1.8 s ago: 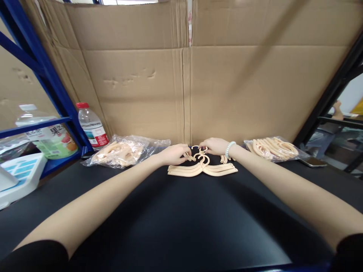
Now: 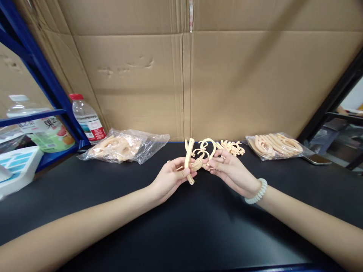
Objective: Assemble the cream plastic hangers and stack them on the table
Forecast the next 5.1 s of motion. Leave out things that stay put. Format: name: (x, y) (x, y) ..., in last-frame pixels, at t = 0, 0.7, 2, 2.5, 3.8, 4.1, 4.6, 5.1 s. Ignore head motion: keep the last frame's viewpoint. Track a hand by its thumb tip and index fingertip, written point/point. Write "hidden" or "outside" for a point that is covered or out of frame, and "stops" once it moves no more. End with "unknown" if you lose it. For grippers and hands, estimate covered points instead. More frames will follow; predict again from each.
cream plastic hanger arm: (188, 161) (182, 166) (183, 169) (184, 170) (183, 167) (182, 165) stops
cream plastic hanger hook: (210, 147) (208, 155) (207, 159) (208, 159) (210, 161) (206, 160) (201, 159) (201, 159)
left hand: (195, 170)/(194, 162) (192, 169)/(188, 168) (196, 175)/(193, 176) (196, 173)/(192, 174) (199, 176)/(193, 175) (196, 170)/(190, 166) (203, 177)/(192, 174) (202, 174)/(191, 172)
right hand: (209, 161)/(212, 157) (204, 168)/(202, 170) (201, 172)/(204, 175) (202, 171)/(206, 174) (200, 173)/(206, 175) (199, 172)/(202, 177) (203, 165)/(203, 169) (223, 155)/(220, 157)

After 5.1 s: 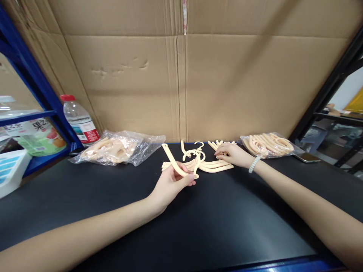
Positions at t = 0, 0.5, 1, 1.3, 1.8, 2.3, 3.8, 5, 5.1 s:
cream plastic hanger hook: (196, 159) (196, 160) (196, 158) (196, 157) (195, 158) (193, 159) (193, 170) (185, 158) (186, 156)
cream plastic hanger arm: (213, 147) (214, 147) (214, 137) (208, 144) (206, 144) (215, 143) (204, 159) (206, 160) (207, 158)
left hand: (197, 175)/(187, 173) (197, 175)/(187, 173) (197, 174)/(187, 173) (197, 174)/(187, 173) (196, 174)/(187, 173) (196, 176)/(185, 171) (195, 184)/(192, 184) (193, 174)/(188, 172) (193, 172)/(188, 170)
right hand: (218, 156)/(215, 157) (217, 156)/(214, 159) (226, 134)/(227, 134) (218, 143)/(221, 142) (214, 149)/(219, 147) (205, 160)/(207, 158) (197, 179)/(198, 174) (190, 178)/(192, 172) (191, 175)/(194, 168)

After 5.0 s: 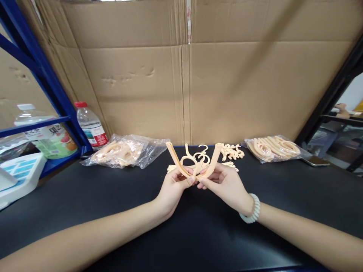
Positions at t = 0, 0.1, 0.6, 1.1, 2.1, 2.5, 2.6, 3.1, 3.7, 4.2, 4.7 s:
cream plastic hanger arm: (178, 164) (179, 163) (172, 153) (184, 173) (185, 181) (185, 181) (185, 181) (185, 181) (186, 175) stops
cream plastic hanger hook: (191, 161) (192, 159) (194, 143) (201, 156) stops
cream plastic hanger arm: (213, 164) (214, 162) (216, 159) (220, 173) stops
left hand: (199, 177)/(194, 175) (199, 175)/(194, 173) (176, 154)/(172, 149) (179, 172)/(175, 169) unknown
right hand: (196, 181)/(198, 175) (197, 178)/(200, 171) (223, 163)/(224, 160) (231, 170)/(233, 169) (230, 176)/(235, 174) (230, 176)/(235, 174) (230, 176)/(235, 174) (231, 176)/(235, 174) (234, 172)/(234, 171) (223, 195)/(228, 190) (215, 204)/(210, 207)

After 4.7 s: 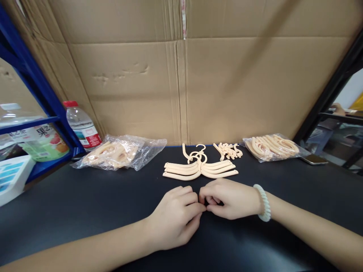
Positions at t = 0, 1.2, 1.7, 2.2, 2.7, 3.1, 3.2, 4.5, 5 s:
cream plastic hanger arm: (185, 153) (185, 153) (185, 153) (185, 153) (184, 151) (182, 149) (181, 148) (185, 178) (185, 179)
cream plastic hanger hook: (201, 147) (201, 147) (201, 147) (201, 147) (203, 146) hidden hidden (206, 167) (206, 170)
left hand: (199, 213)/(208, 214) (197, 210)/(202, 214) (197, 211)/(203, 215) (196, 207)/(208, 210) (187, 147)/(184, 147) (186, 147)/(182, 145) (185, 145)/(181, 143) (184, 176)/(179, 173) (186, 181)/(181, 176)
right hand: (213, 207)/(207, 210) (211, 206)/(212, 212) (212, 206)/(211, 213) (214, 195)/(209, 207) (201, 145)/(206, 147) unknown

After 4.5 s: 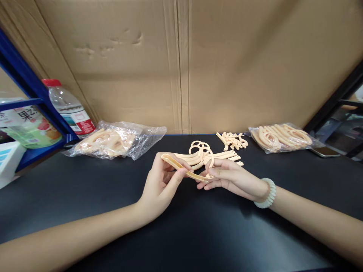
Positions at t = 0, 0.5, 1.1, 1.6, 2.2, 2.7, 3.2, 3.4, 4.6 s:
cream plastic hanger arm: (186, 171) (185, 172) (185, 171) (185, 171) (184, 170) (179, 167) (177, 165) (175, 164) (173, 161)
cream plastic hanger hook: (210, 159) (209, 163) (211, 162) (211, 163) (210, 162) (203, 160) (192, 159) (190, 157) (194, 155)
cream plastic hanger arm: (223, 141) (223, 141) (223, 141) (223, 141) (223, 141) (223, 141) (223, 140) (223, 141) (210, 152)
left hand: (184, 169)/(180, 165) (187, 174)/(182, 169) (185, 171)/(180, 167) (187, 170)/(182, 165) (188, 165)/(180, 164) (201, 172)/(192, 162) (202, 176)/(196, 176) (200, 173)/(196, 172) (199, 177)/(194, 174)
right hand: (207, 170)/(205, 173) (206, 171)/(206, 174) (208, 167)/(210, 172) (205, 170)/(210, 173) (202, 170)/(202, 171) (201, 175)/(206, 175) (229, 144)/(223, 148) (231, 147)/(225, 151) (211, 165)/(207, 148)

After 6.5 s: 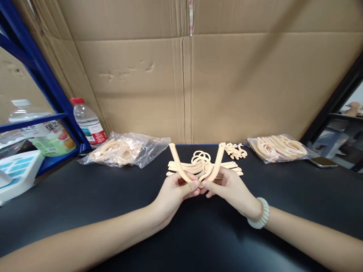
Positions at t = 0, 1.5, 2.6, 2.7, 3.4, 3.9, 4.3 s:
cream plastic hanger arm: hidden (188, 174) (187, 161) (186, 161) (183, 161) stops
cream plastic hanger hook: (199, 157) (199, 157) (196, 149) (196, 149) (195, 148) stops
cream plastic hanger arm: (223, 175) (223, 175) (215, 161) (215, 161) (212, 161) stops
cream plastic hanger arm: (180, 169) (187, 178) (184, 165) (184, 165) (186, 163) (180, 166) (180, 166)
cream plastic hanger hook: (201, 166) (200, 162) (196, 153) (196, 152) (194, 150) stops
cream plastic hanger arm: (217, 167) (223, 178) (216, 165) (215, 165) (213, 163) stops
stack of assembled cream hangers: (204, 165) (204, 165) (200, 154) (199, 154) (198, 153) stops
left hand: (202, 182)/(197, 182) (179, 177)/(179, 180) (198, 177)/(188, 157) (197, 178)/(188, 157) (192, 165)/(189, 153) (187, 175)/(184, 157) (187, 191)/(195, 183)
right hand: (201, 184)/(202, 178) (231, 178)/(233, 169) unknown

